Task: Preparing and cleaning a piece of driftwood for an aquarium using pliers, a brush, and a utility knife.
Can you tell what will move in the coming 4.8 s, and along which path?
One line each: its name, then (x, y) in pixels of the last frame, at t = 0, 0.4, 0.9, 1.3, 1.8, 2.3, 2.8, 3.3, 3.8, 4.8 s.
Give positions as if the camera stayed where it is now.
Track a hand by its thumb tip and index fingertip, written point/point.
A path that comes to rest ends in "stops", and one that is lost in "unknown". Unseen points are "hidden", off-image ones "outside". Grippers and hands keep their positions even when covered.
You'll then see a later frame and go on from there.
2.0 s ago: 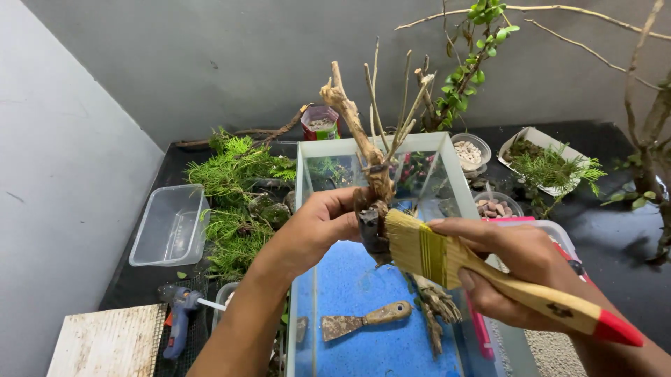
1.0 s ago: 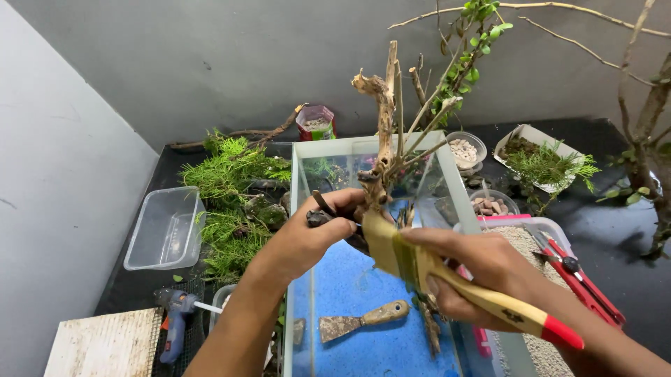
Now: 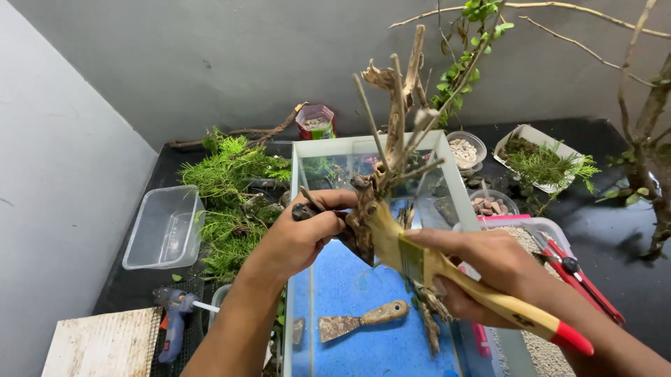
branched driftwood piece: (380, 178) (378, 178) (377, 177) (398, 183) (393, 181) (380, 177) (374, 173) (375, 173) (393, 183) (382, 189)
wooden paintbrush with red tip: (467, 283) (476, 280) (469, 282) (476, 281) (448, 280) (448, 301) (478, 285) (488, 282) (455, 298) (453, 303)
left hand: (342, 225)/(367, 203) (340, 226)/(368, 207) (348, 220)/(383, 202) (360, 233)/(382, 213) (369, 258)/(384, 205) (359, 240)/(381, 208) (350, 241)/(389, 207) (350, 237)/(377, 207) (368, 264)/(389, 208) (358, 262)/(375, 212)
right hand: (440, 273)/(412, 239) (447, 275)/(425, 235) (439, 279)/(405, 244) (457, 272)/(442, 226) (439, 269)/(419, 228) (434, 296)/(394, 255) (453, 279)/(425, 239) (461, 280)/(435, 233) (430, 286)/(406, 246) (431, 288)/(395, 259)

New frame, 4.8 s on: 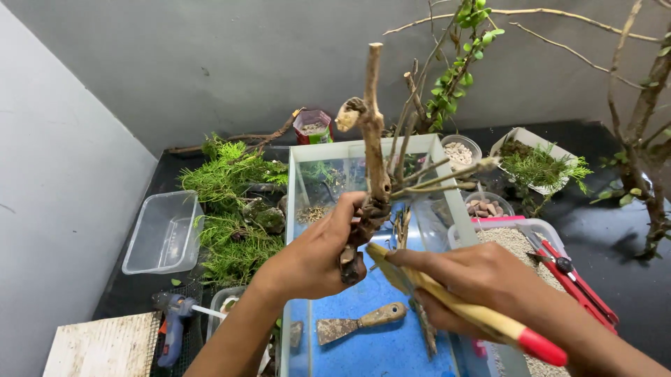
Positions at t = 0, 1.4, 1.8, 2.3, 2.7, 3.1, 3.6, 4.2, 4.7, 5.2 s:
branched driftwood piece: (379, 188) (374, 183) (355, 170) (340, 167) (352, 170) (350, 169) (358, 177) (366, 180) (357, 180) (383, 192)
wooden paintbrush with red tip: (449, 299) (487, 259) (458, 277) (476, 253) (477, 247) (472, 245) (467, 264) (435, 276) (482, 238) (555, 234)
left hand: (356, 261)/(372, 211) (363, 261)/(376, 206) (353, 244)/(374, 193) (352, 242)/(366, 176) (355, 251)/(370, 169) (353, 247)/(370, 174) (381, 262)/(367, 204) (382, 260)/(374, 213) (373, 234)/(374, 209) (378, 236)/(374, 207)
right hand: (427, 286)/(392, 257) (447, 263)/(433, 241) (430, 280)/(404, 253) (444, 257)/(420, 245) (441, 251)/(421, 245) (438, 249)/(421, 241) (423, 250)/(402, 248) (402, 261)/(396, 247) (443, 221)/(427, 221) (537, 200)/(520, 207)

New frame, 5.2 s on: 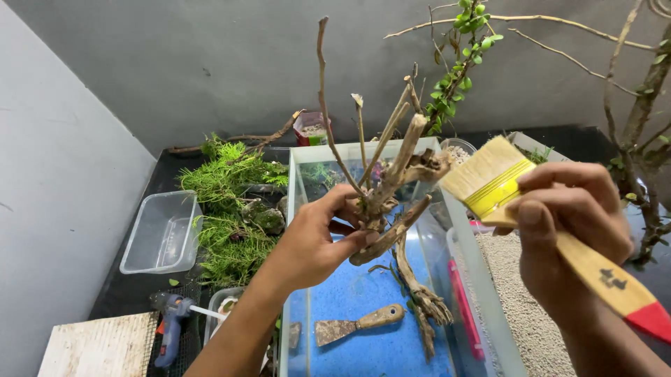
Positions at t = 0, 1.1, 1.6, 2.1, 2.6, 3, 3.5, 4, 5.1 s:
branched driftwood piece: (382, 194) (389, 207) (389, 208) (389, 215) (393, 209) (364, 196) (369, 201) (363, 194) (375, 194)
wooden paintbrush with red tip: (550, 236) (447, 280) (461, 272) (445, 267) (455, 262) (474, 282) hidden (618, 231) (609, 326)
right hand: (533, 202)/(517, 209) (397, 279)/(407, 293) (417, 269)/(423, 289) (398, 261)/(403, 274) (408, 259)/(413, 278) (431, 303)/(430, 315) (604, 182)/(618, 153) (609, 225)/(634, 215) (577, 275)/(576, 275)

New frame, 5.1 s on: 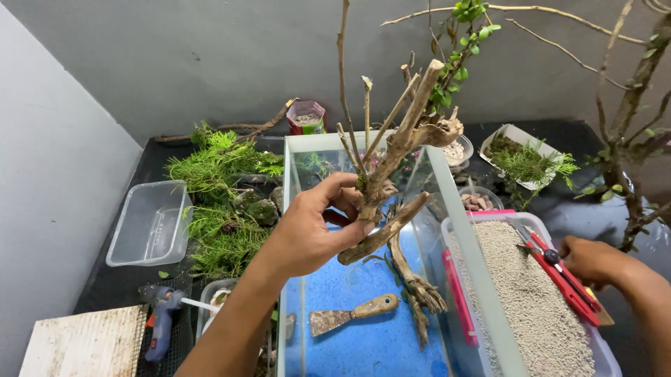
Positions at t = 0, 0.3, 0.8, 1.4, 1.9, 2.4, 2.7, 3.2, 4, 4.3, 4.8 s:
branched driftwood piece: (375, 180) (374, 178) (369, 177) (367, 175) (368, 174) (365, 169) (343, 160) (345, 159) (360, 179) stops
red utility knife: (554, 260) (554, 260) (554, 257) (554, 257) (577, 257) (543, 235) (458, 217) (449, 193) (443, 217) (436, 220) (437, 216)
left hand: (372, 225)/(369, 192) (371, 222)/(369, 193) (370, 222)/(368, 195) (369, 221)/(366, 199) (369, 221)/(368, 196) (369, 216)/(366, 185) (359, 202)/(358, 174) (361, 201)/(355, 178) (378, 233)/(358, 209) (375, 233)/(346, 217) (376, 235)/(358, 207)
right hand: (564, 263)/(563, 263) (562, 234)/(575, 235) (540, 264)/(558, 255) (540, 264)/(561, 262) (573, 261)/(579, 255) (534, 263)/(519, 236) (446, 232)/(448, 227) (427, 213)/(431, 186) (389, 262)/(442, 231) (388, 263)/(440, 234) (391, 263)/(450, 233)

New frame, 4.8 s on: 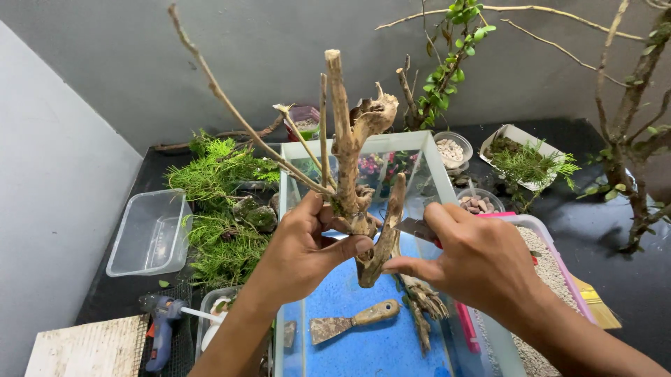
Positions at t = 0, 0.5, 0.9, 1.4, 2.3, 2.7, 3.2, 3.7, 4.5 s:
branched driftwood piece: (348, 191) (353, 195) (339, 191) (329, 188) (345, 191) (346, 191) (366, 199) stops
red utility knife: (421, 230) (413, 242) (416, 237) (418, 234) (410, 245) (413, 237) (404, 246) (402, 247) (408, 237)
right hand: (387, 271)/(446, 240) (384, 274)/(434, 247) (385, 273)/(441, 245) (386, 269)/(444, 244) (385, 271)/(432, 251) (381, 276)/(438, 244) (379, 274)/(429, 249) (378, 272)/(428, 251) (379, 279)/(434, 243)

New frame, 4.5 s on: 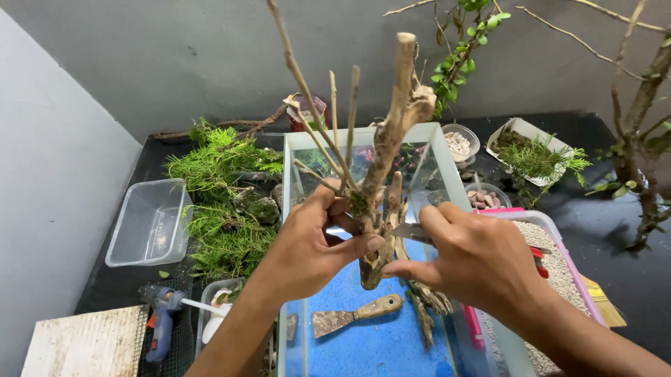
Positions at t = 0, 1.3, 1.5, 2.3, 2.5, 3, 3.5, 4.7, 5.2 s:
branched driftwood piece: (370, 191) (334, 181) (333, 181) (347, 182) (348, 184) (341, 180) (338, 181) (328, 182) (331, 182)
red utility knife: (415, 232) (420, 230) (418, 230) (413, 238) (413, 242) (411, 249) (412, 250) (422, 233) (421, 236)
left hand: (380, 242)/(361, 214) (365, 227)/(348, 204) (365, 227)/(355, 204) (371, 231)/(359, 203) (374, 233)/(360, 203) (369, 227)/(356, 202) (367, 230)/(353, 208) (365, 226)/(376, 214) (364, 229)/(361, 202)
right hand: (384, 275)/(442, 239) (384, 272)/(448, 239) (385, 273)/(444, 242) (384, 276)/(435, 245) (385, 276)/(440, 248) (386, 271)/(437, 254) (386, 269)/(435, 253) (391, 262)/(445, 243) (392, 261)/(443, 244)

